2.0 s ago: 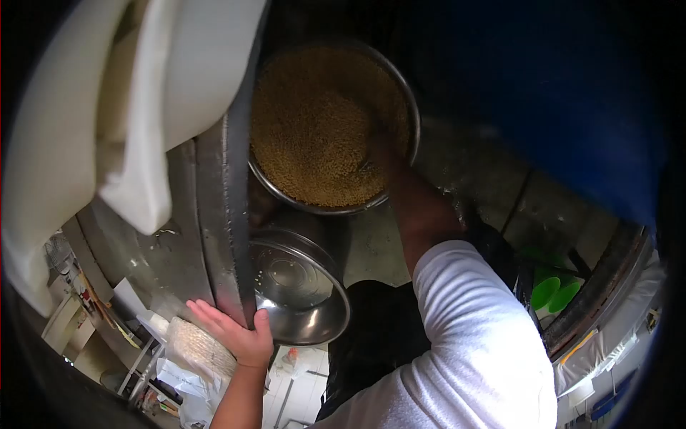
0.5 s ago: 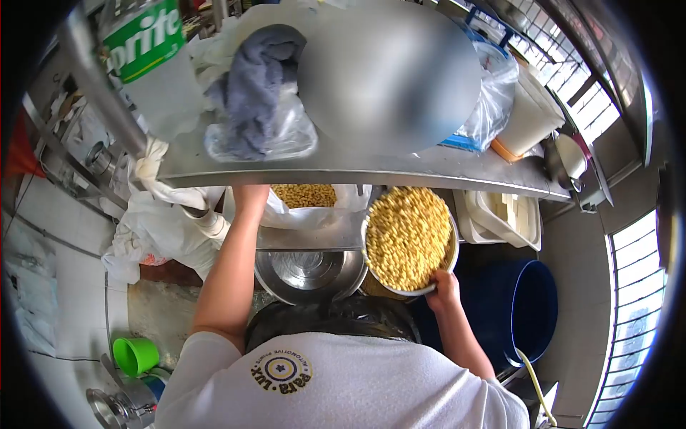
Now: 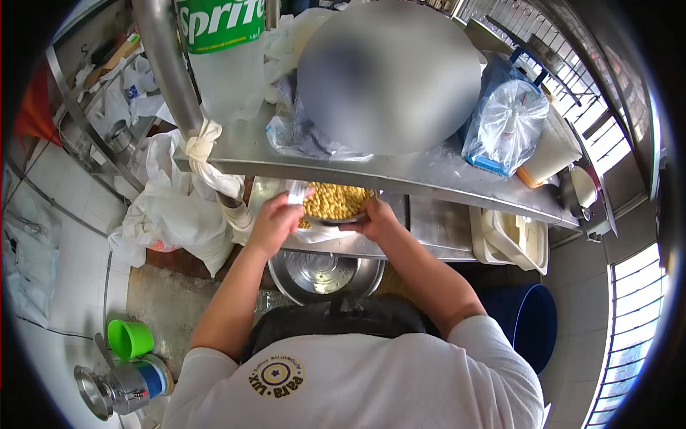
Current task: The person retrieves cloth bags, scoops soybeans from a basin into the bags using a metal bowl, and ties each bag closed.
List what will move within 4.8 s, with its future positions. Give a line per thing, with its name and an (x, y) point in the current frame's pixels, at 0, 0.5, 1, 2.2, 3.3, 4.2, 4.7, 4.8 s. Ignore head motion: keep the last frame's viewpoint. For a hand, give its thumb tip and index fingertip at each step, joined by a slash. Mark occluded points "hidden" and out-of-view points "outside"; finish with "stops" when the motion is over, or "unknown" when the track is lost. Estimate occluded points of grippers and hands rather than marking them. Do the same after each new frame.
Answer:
small metal bowl: (336, 201) (336, 196) hidden (441, 325) (401, 285) (443, 300) (361, 205) (339, 199)
white bag of soybeans: (309, 228) (316, 212) (324, 208) (325, 194) (325, 194) (325, 194) (320, 218) (319, 216)
left hand: (300, 206)/(310, 194) (252, 157)/(263, 148) (248, 152)/(260, 144) (411, 265)/(414, 240) (407, 265)/(420, 241) (429, 279)/(431, 262) (301, 160)/(302, 161) (287, 154)/(291, 154)
right hand: (359, 205)/(354, 197) (345, 162)/(343, 151) (367, 168)/(368, 163) (440, 343)/(441, 340) (394, 305)/(395, 303) (443, 333)/(447, 322) (393, 206)/(393, 195) (376, 190)/(378, 182)

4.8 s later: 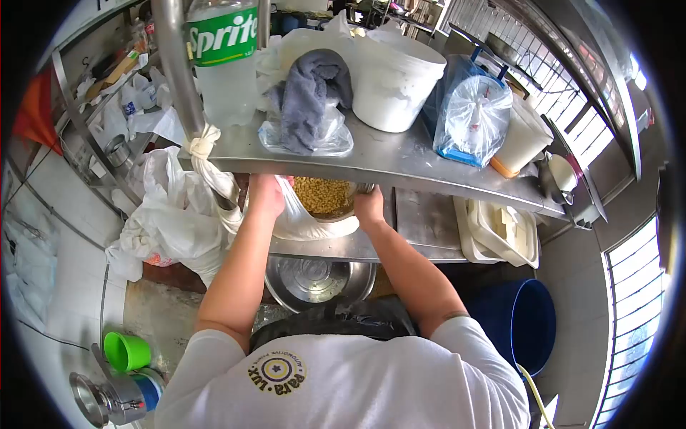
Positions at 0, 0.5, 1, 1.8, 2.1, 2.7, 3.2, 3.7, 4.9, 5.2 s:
small metal bowl: (325, 197) (317, 188) (389, 200) (427, 277) (416, 274) (384, 266) hidden hidden hidden hidden
white bag of soybeans: (309, 219) (311, 215) (314, 212) (314, 205) (318, 213) (347, 226) (352, 247) (357, 245) (347, 242) (346, 241)
left hand: (278, 158)/(281, 158) (246, 157)/(259, 159) (285, 166)/(292, 169) (286, 188)/(290, 192) (279, 180)/(284, 180) (304, 154)/(314, 155) (360, 207)/(358, 203) (369, 201)/(371, 193) (340, 222)/(334, 221) (366, 224)/(360, 224)
right hand: (360, 191)/(363, 185) (355, 179)/(355, 166) (402, 203)/(407, 196) (421, 287)/(416, 294) (373, 181)/(381, 174) (424, 173)/(421, 164) (355, 177)/(353, 165) (373, 222)/(366, 211) (381, 217)/(379, 218) (366, 218)/(359, 219)

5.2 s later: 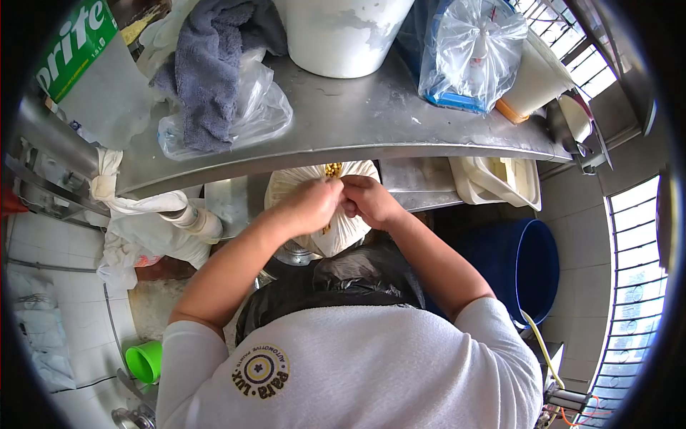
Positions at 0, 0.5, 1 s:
left hand: (339, 197)/(332, 198) (330, 190)/(333, 184) (330, 193)/(329, 188)

